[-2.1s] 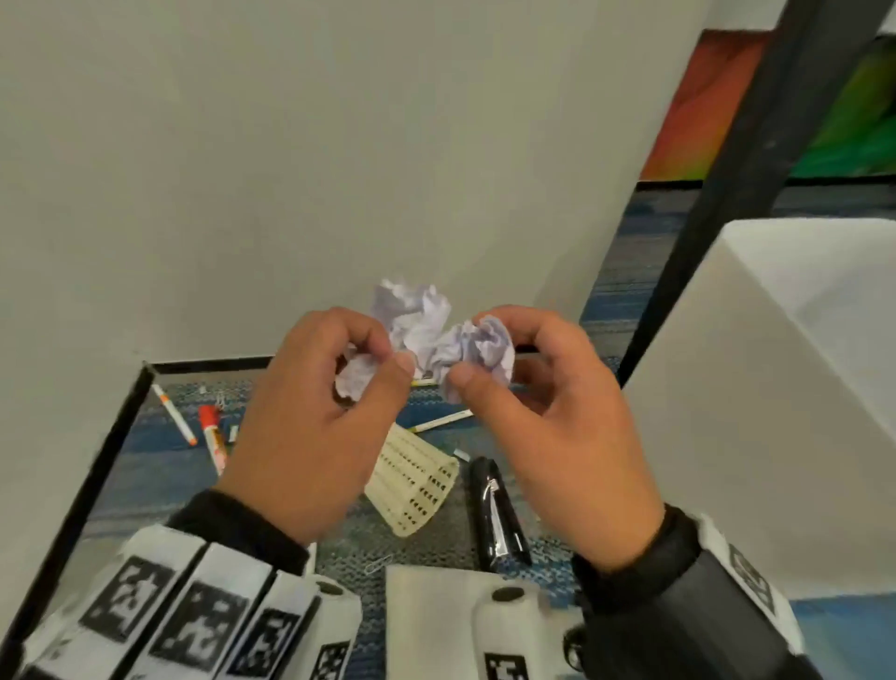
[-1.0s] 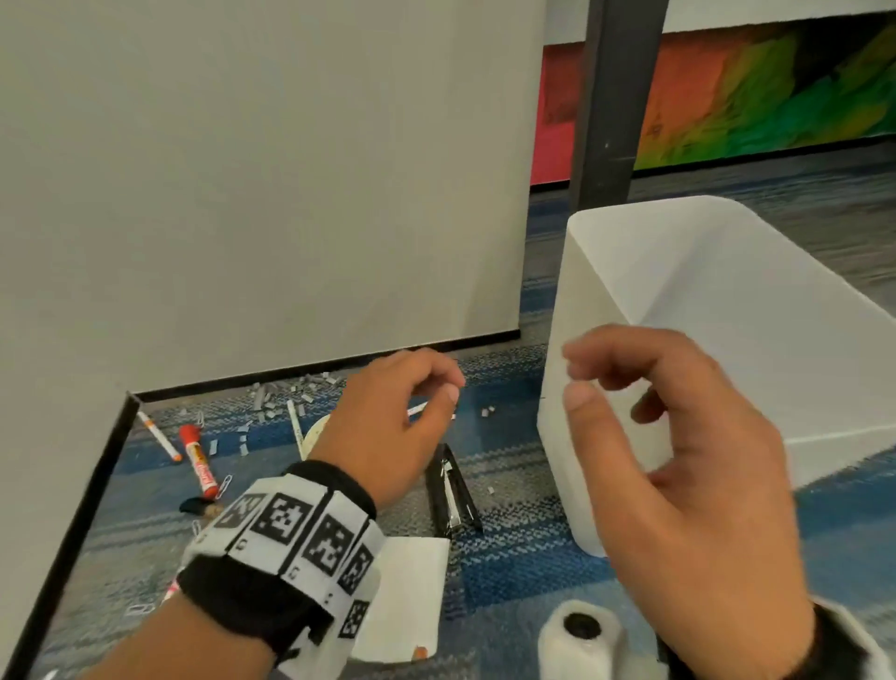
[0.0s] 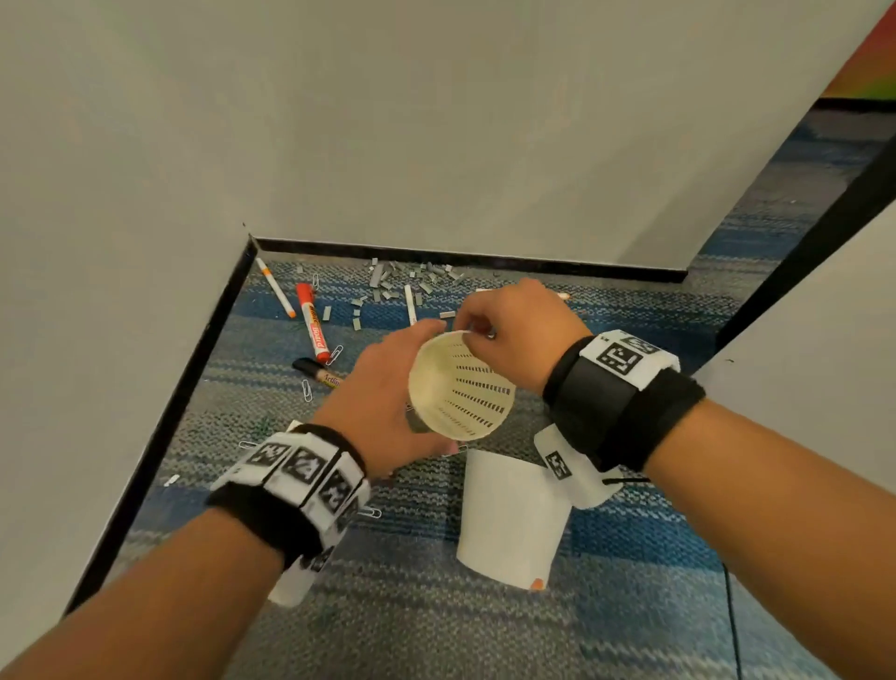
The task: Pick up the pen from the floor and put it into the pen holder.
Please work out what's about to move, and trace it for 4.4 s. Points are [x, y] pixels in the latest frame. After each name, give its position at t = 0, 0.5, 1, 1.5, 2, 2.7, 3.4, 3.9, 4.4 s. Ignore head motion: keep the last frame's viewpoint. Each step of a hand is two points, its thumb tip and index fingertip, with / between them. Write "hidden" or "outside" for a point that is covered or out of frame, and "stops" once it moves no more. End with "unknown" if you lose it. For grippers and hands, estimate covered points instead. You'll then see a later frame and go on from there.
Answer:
cream mesh pen holder: [459, 386] [400, 554] [405, 568] stops
white pen with brown band: [395, 419] [395, 419] [395, 419] [395, 419] [399, 366] [338, 454] [398, 577] [398, 577] hidden
white pen with green band: [518, 335] [518, 335] [518, 335] [492, 347] [508, 286] [462, 346] [434, 478] [417, 559] [417, 559]
white pen with yellow band: [522, 294] [522, 294] [522, 294] [522, 294] [497, 303] [429, 350] [414, 482] [406, 556] [406, 556]
white pen with pale band: [410, 304] [410, 304] [410, 304] [410, 304] [410, 304] [410, 304] [410, 304] [410, 304] [414, 326]
left hand: [457, 449]/[444, 324] [408, 619]/[406, 507] [385, 624]/[365, 440] [408, 388]/[376, 395] [404, 372]/[386, 380] [328, 447]/[322, 372] [356, 532]/[381, 501] [329, 371]/[336, 369] [290, 349]/[318, 325]
right hand: [468, 330]/[452, 331] [394, 485]/[384, 481] [420, 396]/[432, 404] [492, 356]/[489, 343] [504, 305]/[512, 293] [427, 313]/[404, 237] [354, 521]/[338, 502] [410, 331]/[392, 330] [423, 345]/[402, 353]

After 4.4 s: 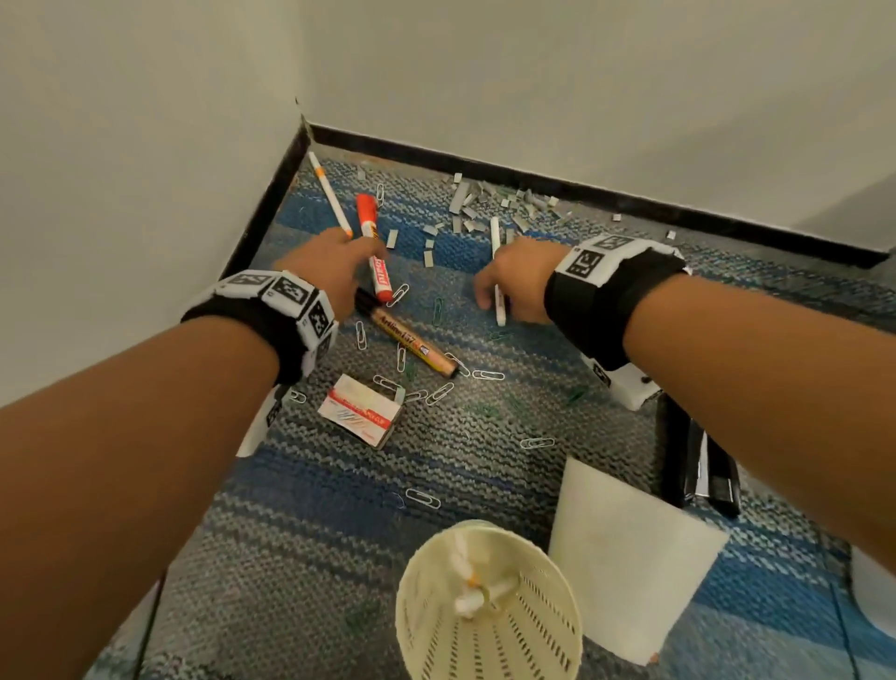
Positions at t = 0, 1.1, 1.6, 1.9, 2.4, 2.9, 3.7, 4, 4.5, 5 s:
cream mesh pen holder: [487, 606] [487, 606] [487, 606] [487, 606] [487, 606] [487, 606] [487, 606] [487, 606] [467, 590] hidden
red-capped marker: [374, 248] [275, 268] [424, 527] [431, 609] stops
white pen with pale band: [498, 272] [413, 212] [533, 444] [499, 567] [499, 567] [499, 567] [499, 567] hidden hidden hidden
white pen with orange band: [329, 192] [329, 192] [329, 192] [329, 192] [329, 192] [303, 198] [436, 585] outside [447, 589] [447, 589]
black-capped yellow marker: [407, 335] [407, 335] [407, 335] [407, 335] [407, 335] [394, 317] hidden outside hidden hidden
left hand: [345, 280]/[380, 253] [322, 177]/[315, 234] [433, 550]/[439, 491] [413, 547]/[427, 495] [301, 270]/[296, 275] [294, 245]/[294, 246] [410, 419]/[375, 429] [532, 649]/[521, 593] outside/[432, 501] unknown
right hand: [512, 301]/[482, 306] [391, 222]/[387, 225] [518, 549]/[486, 493] [583, 523]/[477, 512] [448, 304]/[456, 295] [433, 339]/[449, 327] [625, 499]/[706, 421] [551, 626]/[543, 571] outside/[493, 481] unknown

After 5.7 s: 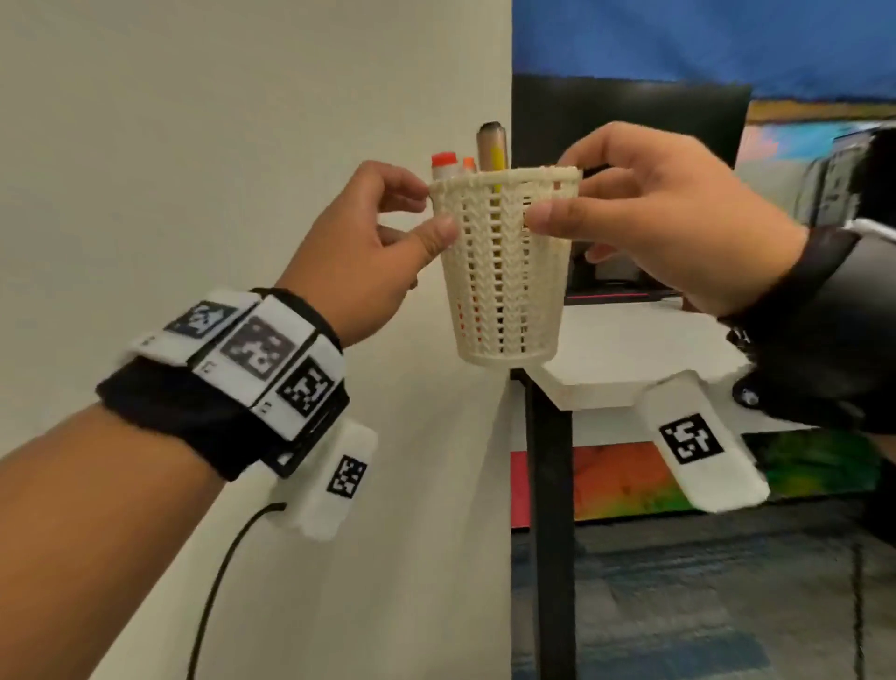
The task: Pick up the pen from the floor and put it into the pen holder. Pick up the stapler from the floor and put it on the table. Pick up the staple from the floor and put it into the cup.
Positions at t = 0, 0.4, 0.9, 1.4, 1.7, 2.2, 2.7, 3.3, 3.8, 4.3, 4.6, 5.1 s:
cream mesh pen holder: [504, 266] [578, 266] [571, 294] [567, 287] [567, 287] [567, 287] [567, 287] [567, 287] [567, 287] [567, 287] [567, 287] hidden
black stapler: outside outside outside outside outside outside outside [433, 574] [609, 308] [633, 344] [605, 352] hidden
left hand: [458, 218]/[433, 194] [570, 198]/[565, 194] [588, 223]/[591, 217] [465, 399]/[462, 392] [366, 627]/[374, 630] outside outside [432, 580]/[428, 537] [572, 302]/[566, 279] [591, 324]/[585, 315] [513, 335]/[502, 324] [279, 628]/[283, 609]
right hand: [527, 219]/[537, 192] [563, 214]/[590, 212] [560, 255]/[587, 252] [452, 382]/[467, 368] [403, 622]/[398, 632] outside outside [422, 594]/[397, 540] [615, 292]/[588, 278] [645, 324]/[613, 317] [536, 278]/[522, 272] [329, 610]/[325, 612]

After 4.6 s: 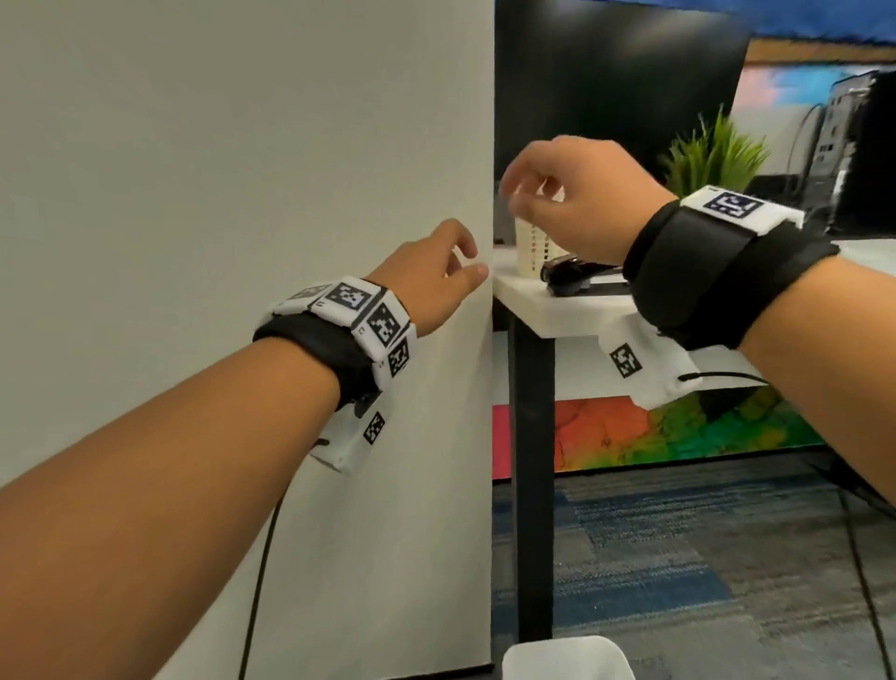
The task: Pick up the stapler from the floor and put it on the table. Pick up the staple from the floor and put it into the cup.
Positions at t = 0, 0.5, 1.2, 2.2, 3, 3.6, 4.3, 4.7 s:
left hand: [487, 259]/[476, 251] [250, 567]/[254, 549] outside outside outside outside outside outside
right hand: [512, 193]/[498, 189] [301, 549]/[297, 552] outside outside outside outside outside outside

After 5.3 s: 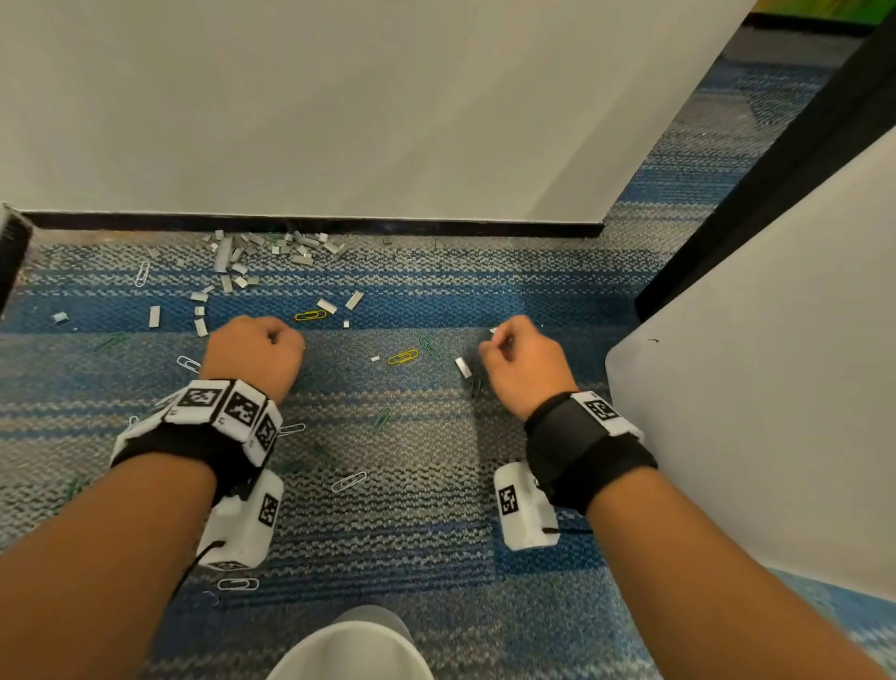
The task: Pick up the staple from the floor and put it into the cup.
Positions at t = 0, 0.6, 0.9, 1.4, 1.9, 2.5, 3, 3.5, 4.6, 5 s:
left hand: [288, 329]/[297, 344] [322, 350]/[320, 341] [307, 340]/[294, 340] [283, 329]/[285, 336] [200, 367]/[200, 350] [237, 332]/[236, 325] [331, 307]/[325, 305] [133, 287]/[119, 295] [187, 303]/[180, 301] [144, 294]/[140, 301]
right hand: [487, 340]/[495, 343] [510, 337]/[512, 341] [511, 353]/[517, 344] [431, 328]/[443, 334] [361, 336]/[372, 340] [337, 328]/[348, 314] [346, 295]/[353, 284] [267, 249]/[270, 268] [197, 302]/[192, 284] [225, 254]/[214, 259]

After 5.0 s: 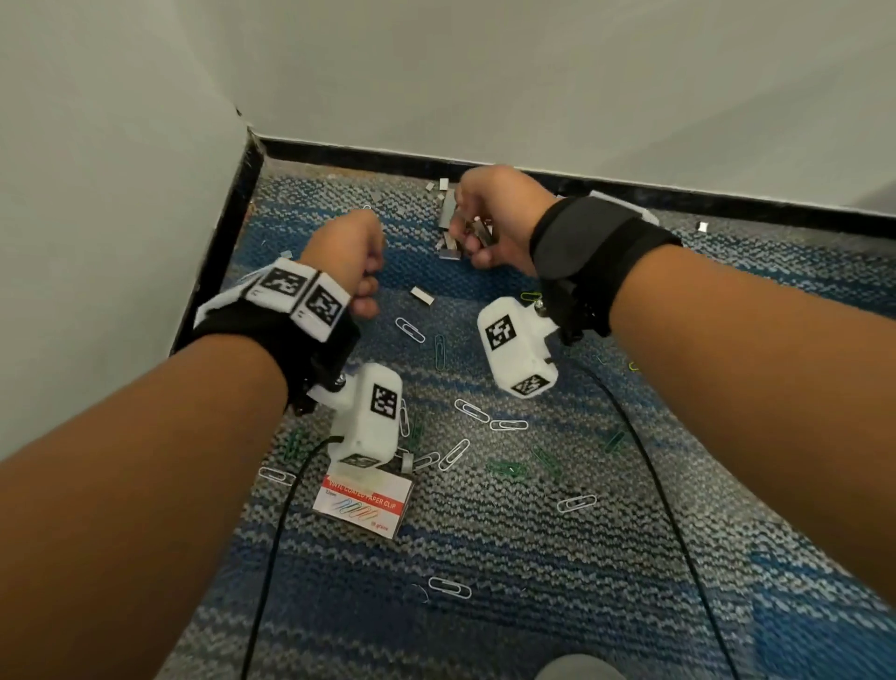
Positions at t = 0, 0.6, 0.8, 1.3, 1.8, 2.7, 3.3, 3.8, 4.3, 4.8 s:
bunch of silver staple strips: [480, 231] hidden hidden hidden [520, 254] [599, 616] [569, 624] stops
bunch of silver staple strips: hidden hidden hidden hidden hidden [515, 628] [536, 638] [536, 638] [536, 638] hidden
left hand: [380, 243]/[382, 252] [434, 287]/[423, 288] [409, 257]/[393, 257] [450, 233]/[438, 249] [447, 224]/[445, 233] outside outside outside [502, 315]/[511, 308] [510, 312]/[506, 301]
right hand: [465, 207]/[459, 213] [434, 221]/[451, 240] [446, 211]/[466, 232] [469, 220]/[479, 221] [510, 223]/[510, 238] outside outside outside [684, 254]/[665, 247] [699, 224]/[675, 221]

